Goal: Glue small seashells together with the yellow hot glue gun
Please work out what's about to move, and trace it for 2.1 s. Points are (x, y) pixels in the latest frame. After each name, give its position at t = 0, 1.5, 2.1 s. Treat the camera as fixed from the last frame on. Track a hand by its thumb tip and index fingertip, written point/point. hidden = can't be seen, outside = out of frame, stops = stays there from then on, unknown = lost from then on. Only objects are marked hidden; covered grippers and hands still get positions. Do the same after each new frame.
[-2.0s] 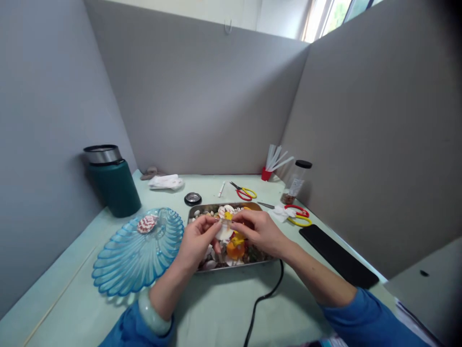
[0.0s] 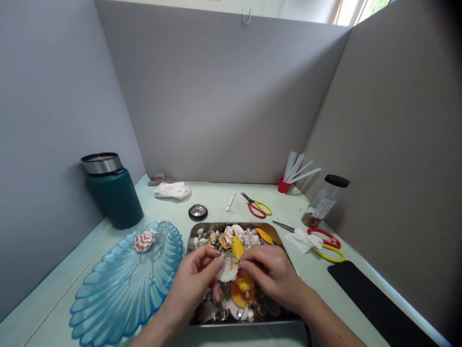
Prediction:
right hand: (242, 262)/(242, 270) (243, 265)/(243, 274) (243, 265)/(248, 279)

